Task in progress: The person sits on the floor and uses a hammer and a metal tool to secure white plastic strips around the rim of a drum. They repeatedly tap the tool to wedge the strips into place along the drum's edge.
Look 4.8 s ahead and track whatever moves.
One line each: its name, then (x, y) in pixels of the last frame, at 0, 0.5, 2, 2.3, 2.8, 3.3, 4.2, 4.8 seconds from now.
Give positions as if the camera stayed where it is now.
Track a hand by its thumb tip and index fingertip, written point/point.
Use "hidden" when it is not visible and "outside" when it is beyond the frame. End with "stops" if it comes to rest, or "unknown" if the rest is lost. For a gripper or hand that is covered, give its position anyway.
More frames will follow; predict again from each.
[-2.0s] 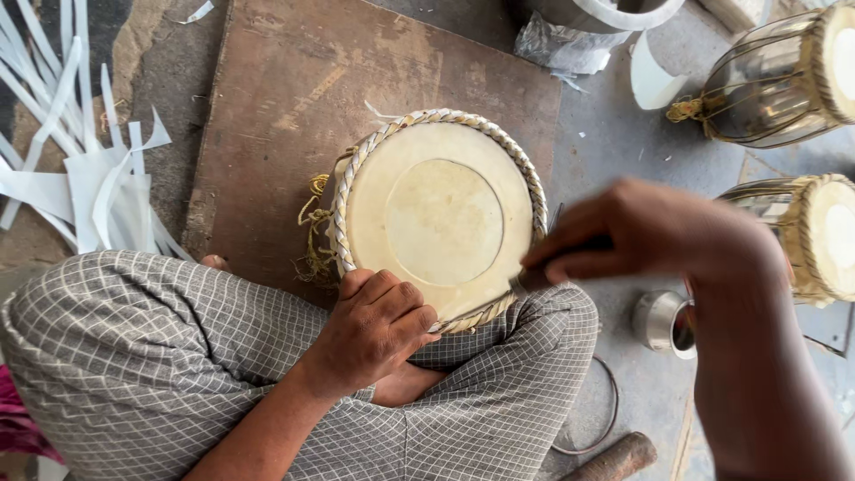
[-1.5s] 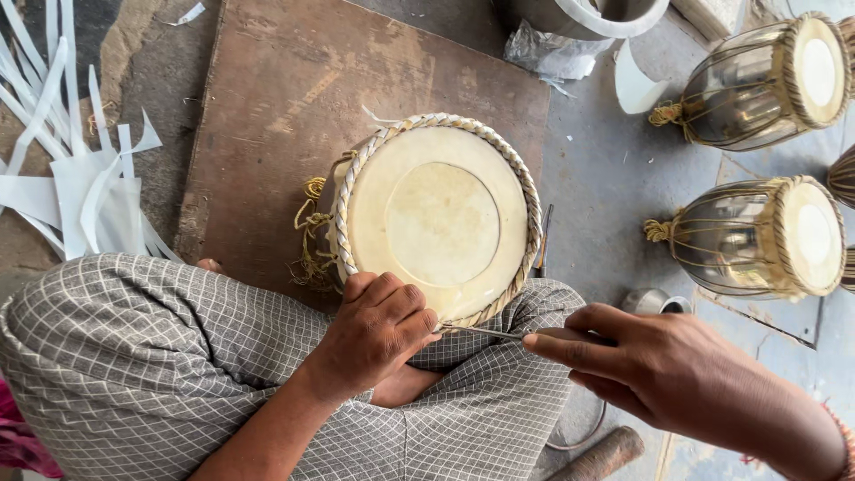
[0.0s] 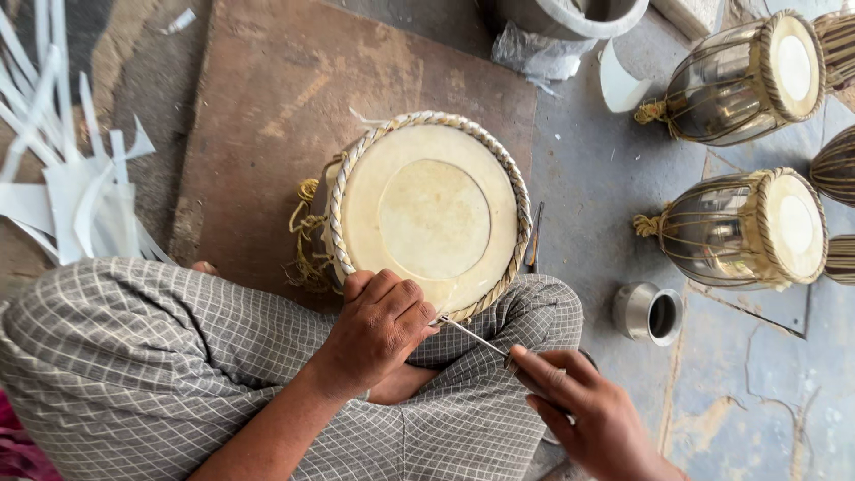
metal awl with dark wooden handle: (524, 367) (468, 396) (452, 400) (448, 389) (429, 364) (426, 366) (460, 411) (415, 402)
short white plastic lacing strip: hidden hidden (457, 314) (446, 310) (444, 297) (445, 296) (444, 325) (439, 319)
left hand: (435, 336)/(431, 315) (441, 329)/(441, 314) (455, 320)/(453, 306) (444, 311)/(442, 301) (432, 290)/(424, 292) (445, 301)/(438, 284) (422, 329)/(437, 304) (430, 332)/(431, 312)
right hand: (528, 401)/(515, 352) (466, 412)/(484, 355) (455, 318)/(462, 318) (430, 390)/(438, 339) (414, 372)/(420, 340) (411, 370)/(417, 338) (464, 425)/(452, 410) (439, 325)/(433, 341)

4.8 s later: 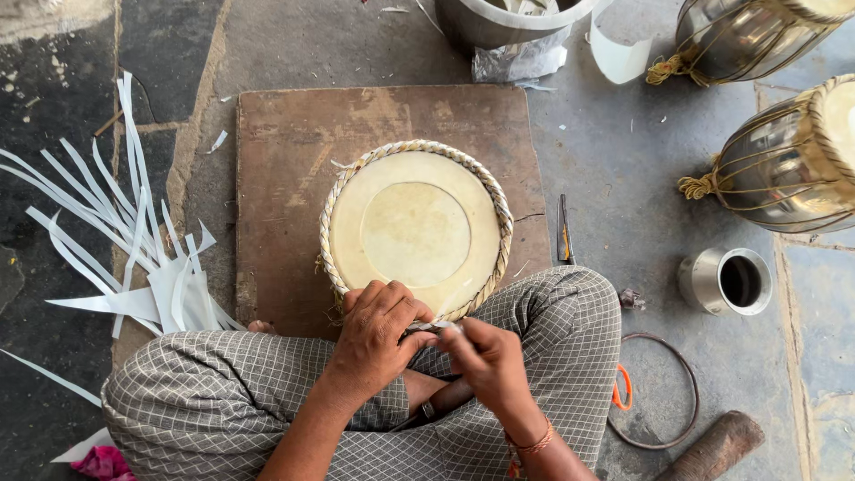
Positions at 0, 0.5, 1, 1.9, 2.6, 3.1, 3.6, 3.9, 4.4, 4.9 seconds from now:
metal awl with dark wooden handle: (438, 402) (438, 402) (438, 402) (428, 408) (511, 261) (452, 227) (504, 310) (505, 310) (501, 390) (462, 379)
short white plastic lacing strip: (441, 325) (428, 338) (413, 326) (422, 333) (434, 318) stops
left hand: (434, 338)/(427, 319) (420, 344)/(414, 323) (410, 331)/(417, 307) (420, 334)/(411, 318) (428, 336)/(419, 313) (430, 317)/(418, 315) (434, 329)/(421, 309) (432, 322)/(421, 307) stops
right hand: (450, 332)/(450, 349) (448, 349)/(438, 324) (438, 342)/(432, 308) (468, 398)/(443, 379) (574, 231)/(599, 190) (497, 200)/(521, 180) (542, 336)/(533, 298) (533, 330)/(492, 300) (502, 427)/(507, 381) (470, 397)/(454, 368)

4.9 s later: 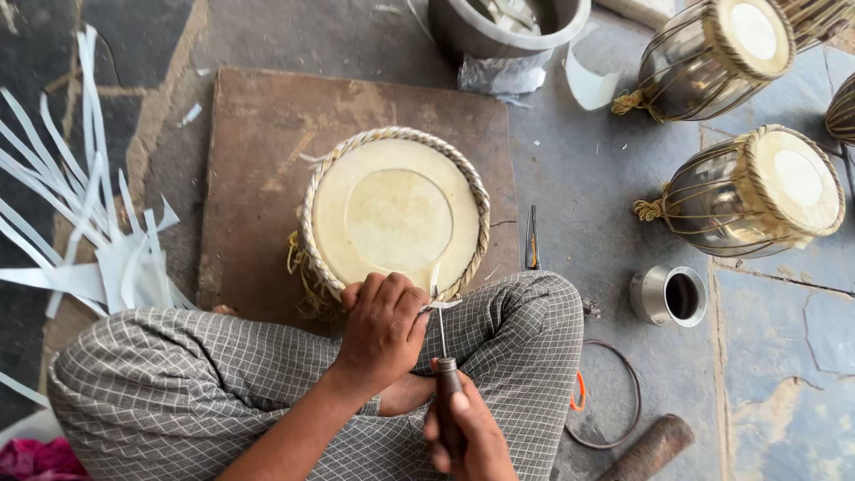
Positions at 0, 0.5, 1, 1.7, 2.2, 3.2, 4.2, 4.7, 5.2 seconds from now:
metal awl with dark wooden handle: (446, 377) (449, 367) (451, 368) (448, 368) (448, 367) (460, 374) (408, 399) stops
short white plastic lacing strip: (444, 305) (450, 304) (446, 303) (447, 300) (447, 299) (449, 306) (414, 318) (409, 317) (419, 321)
left hand: (427, 319)/(425, 302) (460, 282)/(458, 278) (438, 289)/(430, 282) (430, 281)/(421, 282) (430, 280)/(422, 284) (436, 317)/(442, 289) (403, 324)/(417, 288) (413, 328)/(405, 307) (413, 328)/(413, 309)
right hand: (453, 396)/(435, 366) (453, 376)/(443, 356) (455, 374)/(439, 354) (453, 373)/(437, 352) (451, 374)/(437, 353) (459, 382)/(447, 349) (435, 323)/(426, 334) (429, 316)/(421, 314) (448, 322)/(448, 319)

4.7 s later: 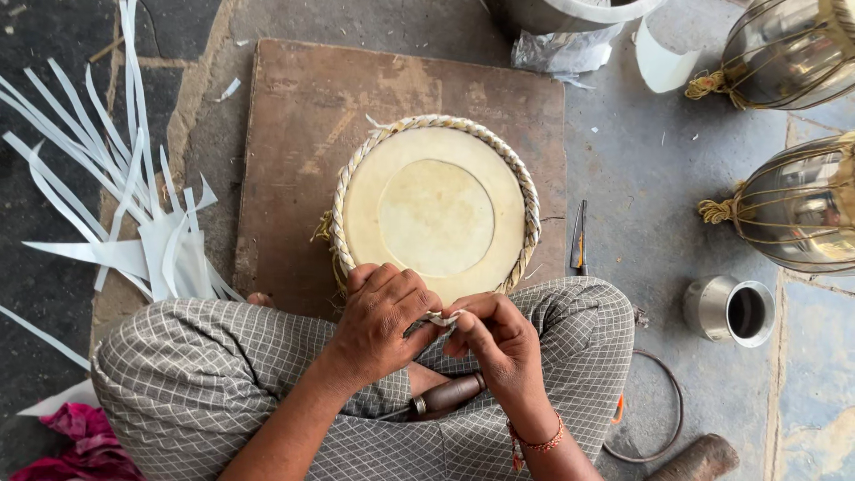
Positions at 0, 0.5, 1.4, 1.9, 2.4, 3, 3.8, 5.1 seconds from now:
steel drum with cream skin and braided rim: (434, 216) (434, 216) (428, 241) (427, 233) (427, 234) (415, 261) (402, 266) (402, 261)
metal awl with dark wooden handle: (434, 400) (434, 400) (522, 307) (512, 308) (500, 283) (455, 313) (447, 325) (441, 327)
short white plastic lacing strip: (442, 318) (451, 321) (449, 210) (448, 211) (447, 212) (424, 240) (407, 252) (414, 256)
left hand: (444, 328)/(438, 306) (444, 327)/(446, 309) (469, 224)/(454, 201) (486, 247)/(453, 197) (480, 233)/(447, 199) (431, 243)/(428, 229) (406, 242)/(397, 242) (422, 242)/(413, 240)
right hand: (462, 317)/(454, 313) (481, 322)/(481, 319) (525, 331)/(534, 285) (514, 340)/(524, 291) (495, 309)/(511, 266) (450, 342)/(463, 293) (433, 357)/(450, 303) (439, 349)/(446, 300)

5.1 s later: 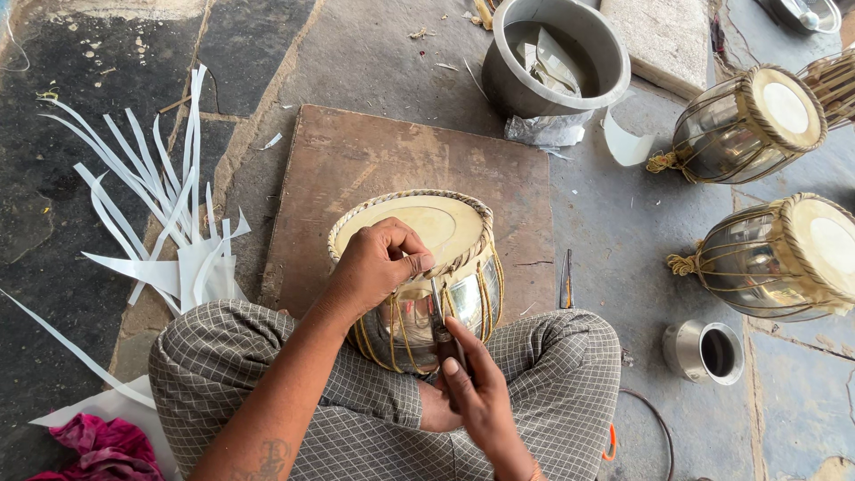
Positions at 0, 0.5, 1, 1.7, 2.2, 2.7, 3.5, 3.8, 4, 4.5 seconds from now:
steel drum with cream skin and braided rim: (415, 277) (414, 277) (417, 269) (420, 262) (434, 261) (433, 260) (433, 263) (430, 268) (428, 274) (419, 277)
metal awl with dark wooden handle: (445, 341) (494, 413) (478, 277) (509, 348) (495, 346) (480, 336) (471, 334) (457, 339) (454, 341) (451, 345)
short white plastic lacing strip: (426, 273) (414, 269) (446, 275) (444, 263) (442, 255) (438, 254) hidden hidden hidden (440, 275)
left hand: (433, 261)/(425, 260) (426, 274)/(420, 251) (445, 279)/(437, 270) (457, 269)/(433, 250) (448, 269)/(451, 249) (452, 260)/(447, 246) (449, 268)/(447, 255) (436, 283)/(440, 272) (435, 259)/(438, 255) (440, 275)/(432, 271)
right hand: (443, 359)/(449, 318) (493, 427)/(496, 375) (454, 279)/(479, 260) (502, 374)/(518, 330) (488, 367)/(503, 327) (473, 350)/(480, 313) (473, 349)/(468, 316) (445, 369)/(463, 315) (442, 373)/(455, 318) (438, 370)/(451, 320)

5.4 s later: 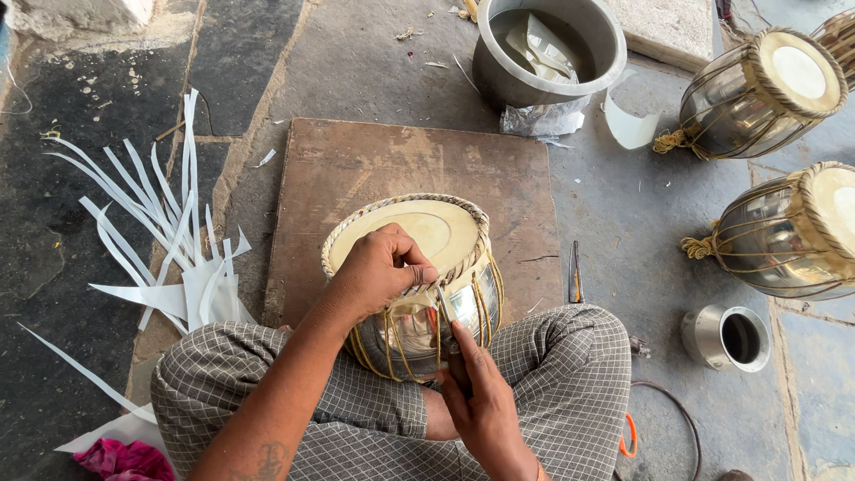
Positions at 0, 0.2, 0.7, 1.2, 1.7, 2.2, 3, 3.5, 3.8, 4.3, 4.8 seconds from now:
steel drum with cream skin and braided rim: (412, 282) (411, 279) (408, 274) (407, 280) (420, 273) (440, 274) (439, 276) (445, 277) stops
metal awl with dark wooden handle: (454, 351) (456, 352) (519, 378) (477, 302) (564, 368) (655, 343) (515, 276) (468, 276) (468, 294) (492, 318) (516, 331)
short white plastic lacing strip: (430, 283) (432, 275) (430, 280) (443, 297) hidden hidden hidden hidden hidden hidden hidden
long white plastic strip: (170, 258) (170, 258) (170, 258) (170, 258) (170, 258) (170, 258) (170, 258) (170, 258) (170, 258) (185, 251) (204, 280)
left hand: (439, 277)/(428, 272) (441, 293)/(430, 272) (436, 294)/(430, 269) (436, 301)/(440, 293) (439, 284)/(431, 271) (443, 356)/(438, 352) (439, 327)/(434, 310) (435, 315)/(434, 300) (134, 261)/(139, 265) (178, 268)/(156, 257) (188, 243)/(182, 245)
right hand: (438, 375)/(454, 321) (438, 377)/(451, 321) (491, 379)/(503, 379) (452, 303)/(472, 304) (558, 367)/(544, 346) (720, 335)/(752, 285) (537, 260)/(497, 291) (442, 260)/(475, 222) (499, 330)/(524, 286) (494, 340)/(502, 330) (515, 347)/(521, 337)

